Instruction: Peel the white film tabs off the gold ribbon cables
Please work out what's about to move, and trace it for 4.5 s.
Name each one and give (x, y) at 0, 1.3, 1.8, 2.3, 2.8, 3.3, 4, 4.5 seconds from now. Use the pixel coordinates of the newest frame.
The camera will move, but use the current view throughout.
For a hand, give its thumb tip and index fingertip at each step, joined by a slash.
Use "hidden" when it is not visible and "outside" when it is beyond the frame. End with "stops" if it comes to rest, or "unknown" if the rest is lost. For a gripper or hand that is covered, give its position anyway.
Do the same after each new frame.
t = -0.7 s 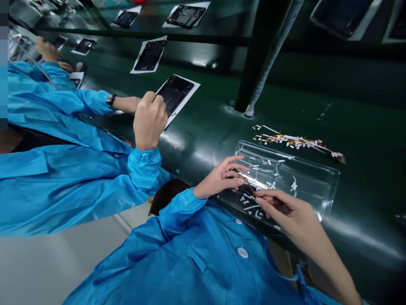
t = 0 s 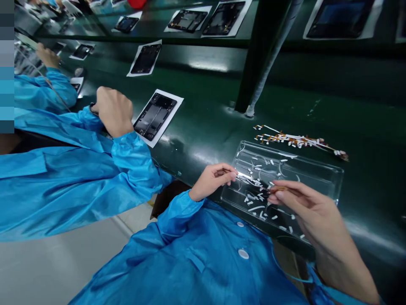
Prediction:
gold ribbon cable: (254, 182) (210, 139) stops
gold ribbon cable: hidden hidden hidden hidden hidden (315, 138) (386, 139) (324, 175)
left hand: (239, 174)/(237, 176) (194, 163)/(199, 163) (271, 159)/(274, 158) (299, 145)/(297, 141) (302, 142)/(298, 139) (301, 139)/(297, 139) (307, 145)/(310, 145) (324, 175)/(322, 172)

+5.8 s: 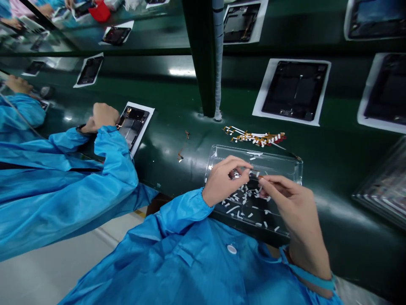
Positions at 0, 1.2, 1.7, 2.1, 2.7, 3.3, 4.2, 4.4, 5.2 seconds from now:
gold ribbon cable: (256, 176) (253, 181) (251, 184) (259, 182) (254, 177) (257, 175) (297, 194) (309, 199) (263, 181)
left hand: (249, 172)/(253, 170) (250, 179)/(250, 180) (244, 182)/(246, 183) (241, 177)/(249, 170) (241, 163)/(243, 165) (260, 179)/(252, 179) (239, 170)/(234, 178) (260, 183)/(256, 183) (259, 182)/(259, 181)
right hand: (259, 182)/(257, 181) (256, 186)/(253, 184) (253, 190)/(250, 189) (263, 190)/(260, 189) (262, 194)/(259, 191) (262, 191)/(260, 188) unknown

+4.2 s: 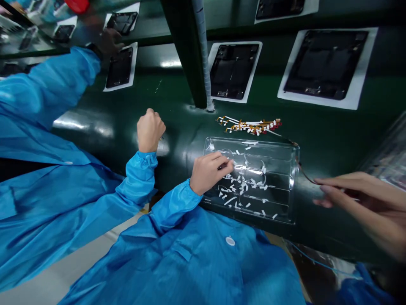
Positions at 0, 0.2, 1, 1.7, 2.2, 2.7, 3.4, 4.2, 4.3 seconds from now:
gold ribbon cable: (285, 179) (296, 183) (254, 169) (252, 168) (246, 166) (247, 160) (244, 161) (180, 149) (174, 148)
left hand: (231, 160)/(227, 168) (250, 171)/(247, 172) (249, 170)/(249, 169) (246, 170)/(246, 170) (244, 164)/(242, 170) (245, 164)/(242, 175) (239, 169)/(239, 178) (166, 151)/(176, 147) (159, 150)/(162, 144)

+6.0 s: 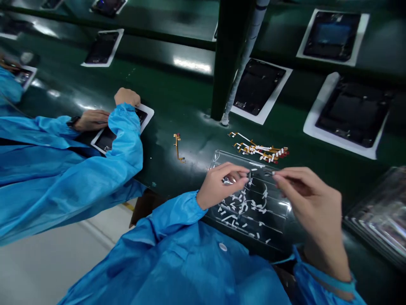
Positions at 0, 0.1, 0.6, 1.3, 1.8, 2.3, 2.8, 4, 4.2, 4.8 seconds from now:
gold ribbon cable: (265, 173) (265, 179) (265, 182) (255, 182) (260, 187) (258, 185) (256, 184) (286, 197) (303, 212) (273, 199)
left hand: (248, 183)/(249, 174) (258, 186)/(259, 175) (263, 182)/(264, 179) (240, 180)/(251, 174) (256, 187)/(257, 184) (244, 179)/(249, 178) (249, 176)/(248, 178) (244, 183)/(244, 185) (253, 193)/(257, 190) (268, 200)/(267, 197)
right hand: (275, 178)/(276, 177) (271, 183)/(270, 181) (266, 188)/(263, 184) (259, 188)/(257, 187) (260, 190)/(257, 188) (261, 190)/(259, 190) (259, 198)/(257, 193) (306, 212)/(299, 205) (299, 217)/(297, 193) (271, 203)/(268, 181)

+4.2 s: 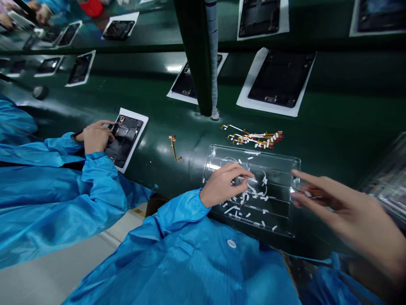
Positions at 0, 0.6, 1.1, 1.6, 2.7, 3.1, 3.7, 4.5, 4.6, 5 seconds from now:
gold ribbon cable: (298, 191) (264, 181) (256, 175) (250, 170) (251, 169) (251, 168) (229, 167) (190, 144) stops
gold ribbon cable: hidden hidden hidden hidden hidden hidden (235, 129) (235, 129) (235, 129) (246, 126)
left hand: (248, 179)/(252, 177) (261, 184)/(260, 181) (254, 179)/(254, 177) (261, 178)/(249, 179) (250, 172)/(253, 180) (250, 172)/(253, 182) (226, 170)/(226, 175) (177, 162)/(183, 162) (179, 162)/(185, 163) (181, 163)/(186, 162)
right hand: (296, 197)/(291, 173) (264, 186)/(258, 165) (263, 179)/(260, 177) (257, 181)/(259, 186) (255, 175)/(254, 172) (256, 173)/(256, 174) (227, 168)/(228, 169) (221, 121)/(225, 122) (226, 124)/(232, 121) (227, 120)/(234, 121)

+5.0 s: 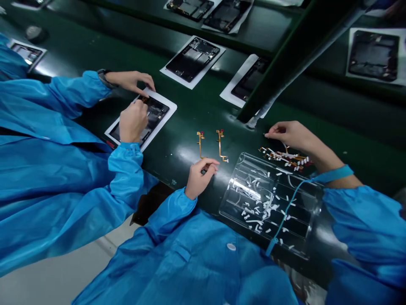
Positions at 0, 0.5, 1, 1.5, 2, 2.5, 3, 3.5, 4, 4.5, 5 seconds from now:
gold ribbon cable: (282, 143) (295, 137) (314, 139) (344, 145) (319, 196) (303, 189) (276, 194) (287, 198) (282, 203) (289, 206) (291, 216)
left hand: (214, 165)/(218, 165) (217, 169)/(221, 169) (220, 172)/(223, 173) (230, 179)/(231, 182) (319, 198)/(323, 196) (308, 187)/(310, 184) (275, 192)/(275, 190) (262, 188)/(272, 188) (287, 197)/(287, 197) (291, 209)/(296, 205) (292, 211)/(297, 212)
right hand: (266, 132)/(271, 135) (313, 121)/(313, 122) (339, 137)/(333, 134) (373, 150)/(366, 144) (336, 190)/(331, 187) (308, 196)/(300, 192) (279, 202)/(276, 197) (289, 203)/(287, 205) (286, 210)/(281, 208) (295, 217)/(286, 207) (301, 225)/(289, 215)

